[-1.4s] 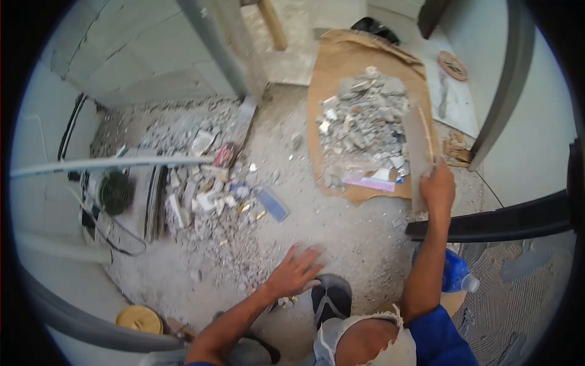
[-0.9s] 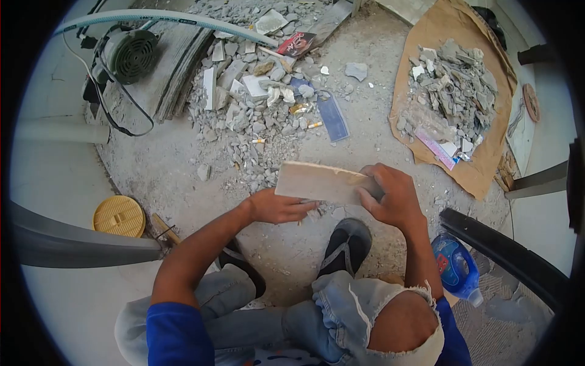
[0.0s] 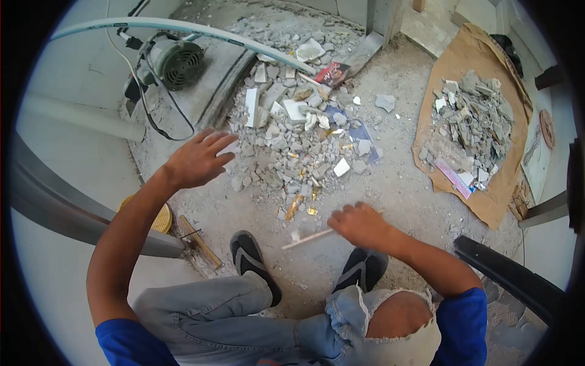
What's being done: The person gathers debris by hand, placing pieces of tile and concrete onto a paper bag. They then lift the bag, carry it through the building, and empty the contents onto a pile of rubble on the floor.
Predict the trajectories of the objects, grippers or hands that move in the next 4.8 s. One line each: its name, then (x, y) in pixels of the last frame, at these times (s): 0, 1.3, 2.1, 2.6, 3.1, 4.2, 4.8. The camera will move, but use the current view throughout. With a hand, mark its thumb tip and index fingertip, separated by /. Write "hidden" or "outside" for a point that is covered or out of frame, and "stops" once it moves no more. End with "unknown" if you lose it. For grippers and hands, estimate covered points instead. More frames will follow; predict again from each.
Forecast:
long beige tile strip: (320, 235) (356, 114) (356, 81) (311, 97) (381, 133) (334, 151) (345, 152)
small white tile piece: (251, 107) (252, 101) (224, 131) (213, 156) (236, 143) (276, 145) (282, 146)
blue cardboard packaging: (362, 139) (362, 139) (362, 139) (362, 139) (362, 139) (332, 121) (332, 113)
red cigarette pack: (332, 74) (332, 74) (315, 53) (284, 74) (280, 75) stops
left hand: (223, 173)/(233, 155) (266, 110)/(247, 93) (215, 131)/(219, 125) (214, 164)/(206, 155) (241, 148)/(238, 138) (279, 151)/(278, 144) (289, 151)/(282, 139)
right hand: (342, 227)/(340, 225) (375, 143)/(375, 132) (375, 112)/(374, 100) (338, 118)/(336, 111) (385, 159)/(394, 150) (320, 158)/(332, 151) (334, 169)/(338, 161)

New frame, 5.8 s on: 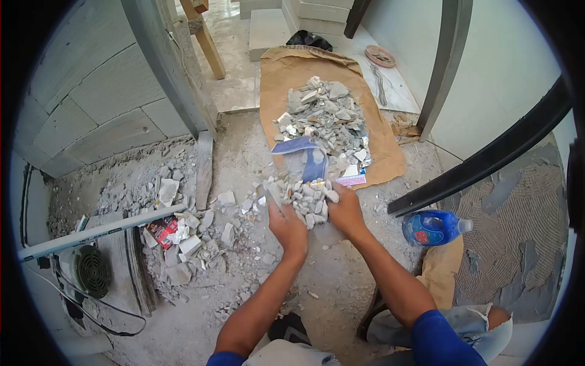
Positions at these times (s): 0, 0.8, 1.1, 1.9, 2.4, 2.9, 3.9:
long beige tile strip: (331, 190) (309, 242) (339, 291) (303, 294) (288, 306) (301, 288) (318, 290)
small white tile piece: (273, 199) (190, 309) (219, 338) stops
blue cardboard packaging: (303, 154) (266, 125) stops
left hand: (285, 202)/(281, 190) (181, 312)/(177, 305) (216, 342)/(208, 339) (284, 332)/(282, 314) (262, 329)/(265, 317) (295, 337)/(282, 320) (292, 335)/(276, 316)
right hand: (325, 197)/(321, 186) (332, 247)/(335, 229) (353, 281)/(351, 273) (320, 284)/(320, 272) (309, 291)/(307, 285) (319, 280)/(321, 267) (336, 282)/(336, 269)

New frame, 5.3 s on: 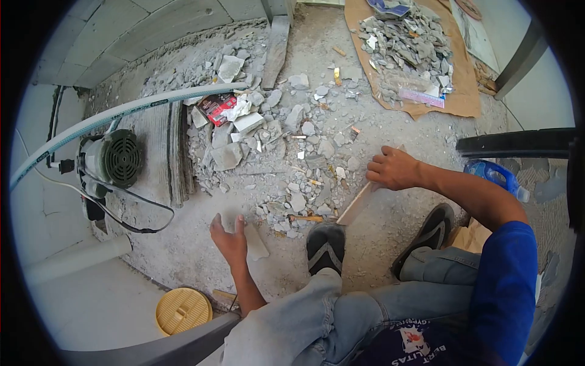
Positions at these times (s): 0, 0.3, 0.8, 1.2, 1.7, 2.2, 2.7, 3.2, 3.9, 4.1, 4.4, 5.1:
long beige tile strip: (360, 199) (336, 202) (324, 154) (307, 106) (303, 107) (300, 114) (293, 131) (320, 127) (302, 137) (286, 90) (315, 96) (365, 102)
small white tile piece: (254, 242) (249, 237) (252, 231) (252, 228) (230, 190) (218, 205) stops
flat grey concrete slab: (227, 156) (227, 156) (227, 156) (227, 156) (227, 156) (238, 160) (250, 164) (244, 160) (270, 157) (272, 151) (272, 151) (266, 197)
left hand: (240, 218)/(219, 215) (260, 240)/(232, 240) (244, 222)/(235, 226) (239, 217)/(232, 218) (236, 182)/(229, 182) (250, 165)/(237, 156) (276, 183)/(242, 162) (226, 168)/(213, 150) (250, 156)/(232, 145) (242, 169)/(224, 165) (255, 169)/(232, 164) (247, 218)/(237, 212)
right hand: (377, 183)/(377, 174) (356, 195)/(358, 183) (342, 153)/(348, 139) (320, 107)/(330, 97) (318, 109)/(331, 99) (314, 115)/(324, 106) (309, 133)/(325, 118) (327, 125)/(350, 118) (331, 142)/(336, 133) (321, 102)/(320, 98) (342, 106)/(350, 97) (378, 108)/(389, 104)

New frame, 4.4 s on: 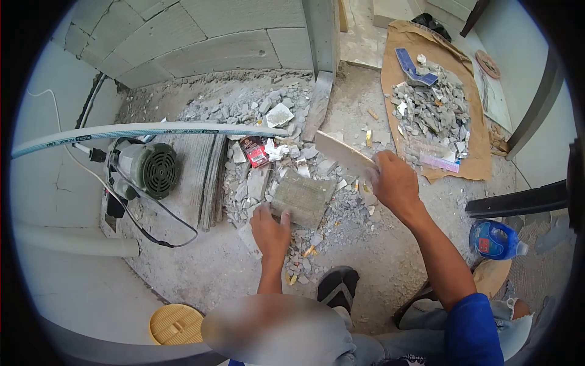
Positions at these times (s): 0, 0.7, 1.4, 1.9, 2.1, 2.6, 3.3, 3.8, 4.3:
long beige tile strip: (352, 158) (391, 166) (388, 174) (389, 179) (393, 180) (348, 185) (346, 175) (435, 140) (489, 111)
flat grey concrete slab: (303, 199) (297, 239) (235, 275) (253, 259) (255, 245) (289, 217) (299, 203) (403, 126) (400, 90)
rectangular pale tile fragment: hidden (258, 218) (258, 218) (258, 218) (258, 218) (302, 192) (309, 180) (399, 103) (441, 77)
left hand: (286, 212)/(266, 204) (277, 254)/(272, 247) (232, 289)/(212, 277) (271, 257)/(236, 250) (266, 244)/(234, 235) (298, 226)/(290, 207) (313, 218)/(309, 189) (410, 128)/(410, 111) (399, 93)/(401, 76)
right hand: (373, 170)/(380, 163) (401, 173)/(411, 170) (395, 177)/(402, 173) (397, 182)/(402, 178) (400, 184)/(405, 180) (357, 196)/(361, 194) (353, 191)/(357, 191) (442, 136)/(438, 137) (497, 114)/(500, 111)

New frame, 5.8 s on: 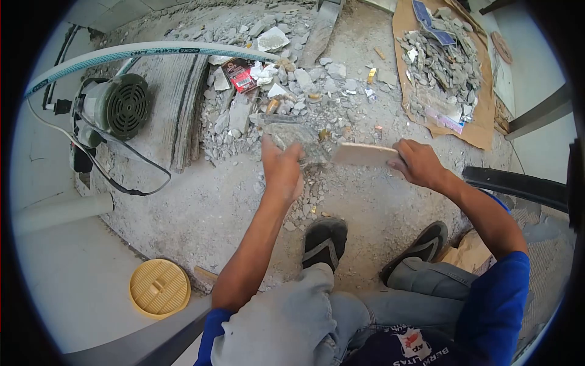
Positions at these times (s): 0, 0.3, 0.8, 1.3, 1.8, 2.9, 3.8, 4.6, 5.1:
long beige tile strip: (370, 156) (356, 207) (291, 202) (307, 131) (368, 108) (405, 143) (524, 50) (374, 110) (374, 110)
flat grey concrete slab: (294, 142) (238, 204) (224, 251) (235, 229) (280, 140) (378, 117) (241, 175) (312, 112) (458, 16)
left hand: (298, 151)/(286, 128) (234, 225)/(219, 195) (223, 269)/(210, 249) (242, 238)/(218, 219) (299, 150)/(259, 129) (338, 138)/(319, 96) (230, 187)/(213, 180) (411, 56)/(400, 45) outside
right hand: (393, 164)/(397, 150) (376, 211)/(377, 198) (321, 196)/(320, 190) (328, 144)/(335, 135) (367, 121)/(377, 124) (395, 123)/(393, 119) (515, 77)/(518, 76) (495, 88)/(501, 92) (477, 98)/(482, 94)

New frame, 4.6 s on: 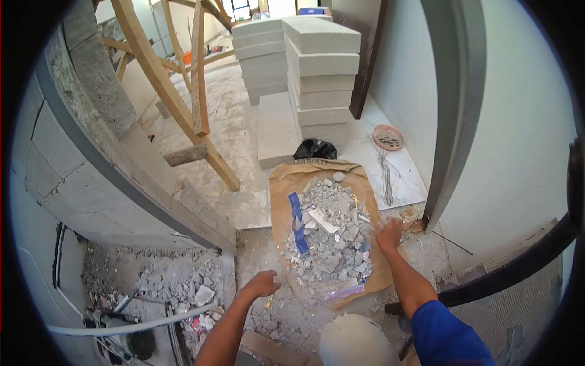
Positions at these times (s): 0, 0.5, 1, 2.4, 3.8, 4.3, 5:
flat grey concrete slab: (225, 360) (225, 344) hidden hidden hidden hidden hidden
brown paper bag with rubble: (327, 233) (327, 233) (326, 230) (317, 232) (315, 224) (316, 219) (311, 231)
blue cardboard packaging: (298, 223) (298, 223) (296, 220) (286, 220) (285, 209) (284, 206) (278, 222)
rectangular pale tile fragment: (323, 221) (323, 221) (326, 223) (311, 228) (313, 213) (313, 214) (303, 233)
left hand: (280, 285)/(275, 274) (256, 243)/(251, 234) (273, 240)/(267, 239) (284, 265)/(278, 269) (301, 239)/(305, 242) (287, 222)/(278, 234) (274, 220)/(269, 220)
right hand: (379, 224)/(389, 219) (377, 233)/(381, 224) (370, 228)/(377, 227) (349, 268)/(358, 272) (329, 266)/(341, 273) (336, 274)/(338, 276) (339, 290)/(342, 292)

